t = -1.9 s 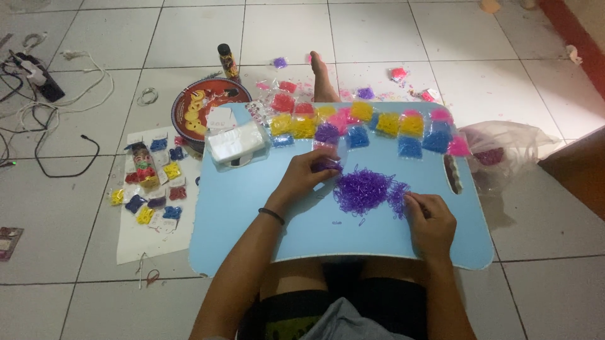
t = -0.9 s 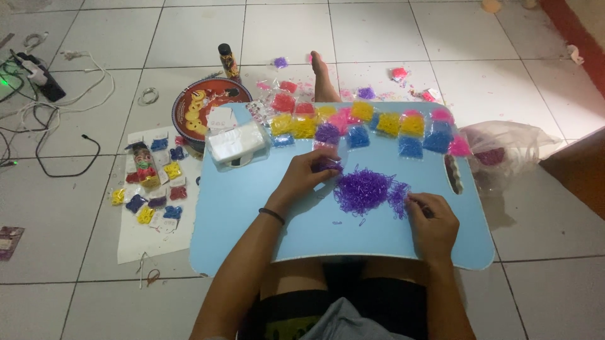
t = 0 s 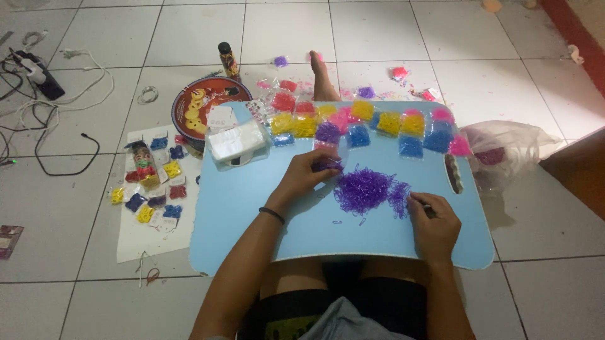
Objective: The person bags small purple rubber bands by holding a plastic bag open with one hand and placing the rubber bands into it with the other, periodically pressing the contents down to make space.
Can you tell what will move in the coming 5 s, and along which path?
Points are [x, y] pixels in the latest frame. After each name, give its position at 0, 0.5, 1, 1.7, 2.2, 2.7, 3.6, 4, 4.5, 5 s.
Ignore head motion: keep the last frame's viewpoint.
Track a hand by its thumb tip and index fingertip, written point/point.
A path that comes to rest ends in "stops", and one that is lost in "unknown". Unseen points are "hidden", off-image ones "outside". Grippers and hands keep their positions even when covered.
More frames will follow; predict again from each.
right hand: [413, 199]/[413, 194] [411, 193]/[410, 190] [390, 163]/[387, 161] [349, 142]/[341, 135] [345, 147]/[333, 142] [343, 145]/[331, 140] [344, 144]/[334, 139] [344, 142]/[333, 136] stops

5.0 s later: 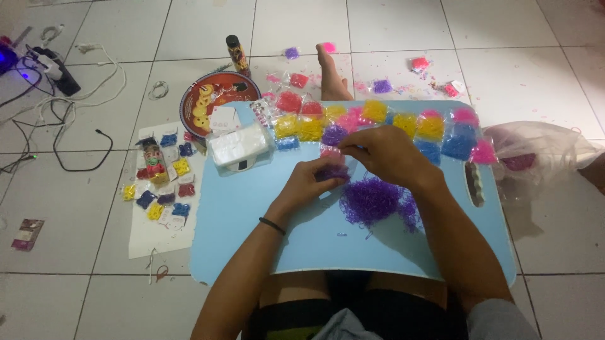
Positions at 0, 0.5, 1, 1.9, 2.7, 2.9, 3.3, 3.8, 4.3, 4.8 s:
right hand: [349, 148]/[337, 144] [359, 142]/[348, 133] [402, 133]/[383, 137] [442, 136]/[437, 175] [488, 195]/[483, 185] [469, 215]/[468, 206] [442, 248]/[454, 220] [426, 253]/[432, 261] [408, 229]/[426, 215] [401, 212]/[403, 208]

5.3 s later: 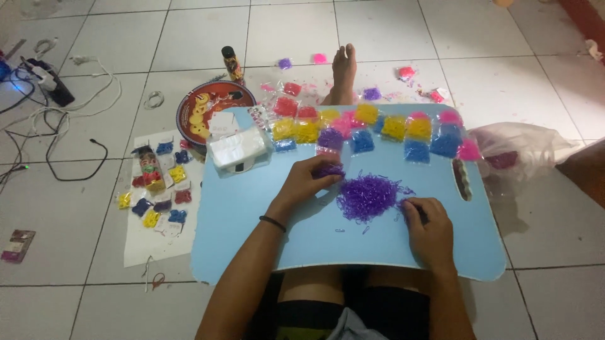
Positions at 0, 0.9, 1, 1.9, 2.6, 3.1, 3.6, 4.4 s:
right hand: [410, 202]/[406, 203] [410, 206]/[405, 200] [410, 207]/[406, 200] [409, 205]/[406, 199] [411, 190]/[412, 196] [393, 185]/[389, 180] [390, 183]/[385, 177] [385, 177]/[388, 175]

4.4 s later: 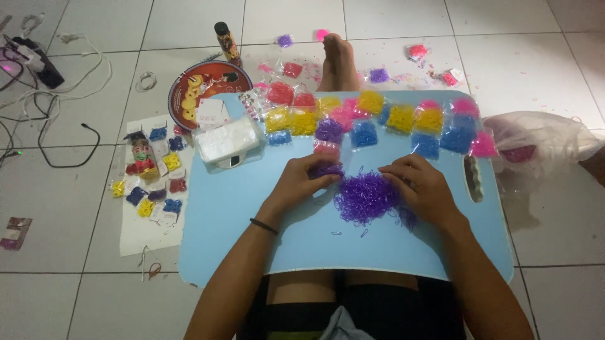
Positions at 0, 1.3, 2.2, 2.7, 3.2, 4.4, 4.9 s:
right hand: [383, 179]/[386, 177] [391, 173]/[385, 169] [379, 189]/[379, 182] [390, 181]/[384, 175] [387, 177]/[388, 174] [382, 151]/[381, 147] [346, 152]/[339, 151]

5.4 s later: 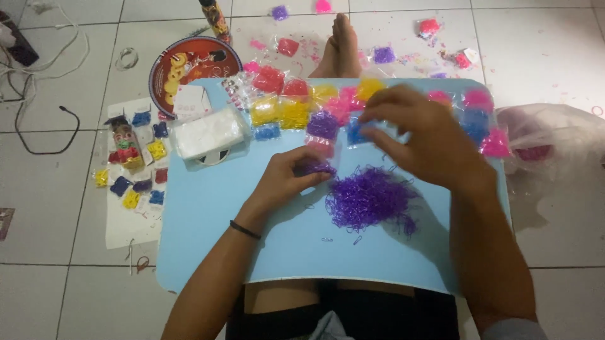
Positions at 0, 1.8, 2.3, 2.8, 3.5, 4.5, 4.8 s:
small clear plastic bag of purple rubber bands: hidden [328, 168] [331, 170] [324, 170] [318, 183] [319, 232] [323, 245]
pinch of purple rubber bands: hidden hidden hidden hidden [406, 212] [407, 221] [360, 236]

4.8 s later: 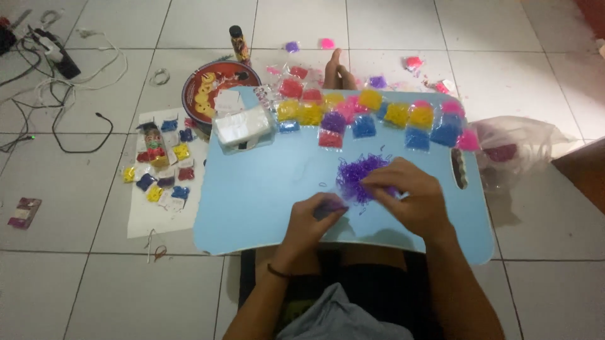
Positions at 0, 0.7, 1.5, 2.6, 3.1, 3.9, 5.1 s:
pinch of purple rubber bands: [365, 185] [336, 192] hidden hidden hidden hidden hidden
right hand: [369, 186]/[365, 182] [350, 198]/[338, 192] [426, 194]/[419, 193] [401, 199]/[402, 196] [397, 199]/[398, 198] [399, 199]/[400, 198] [406, 198]/[404, 195]

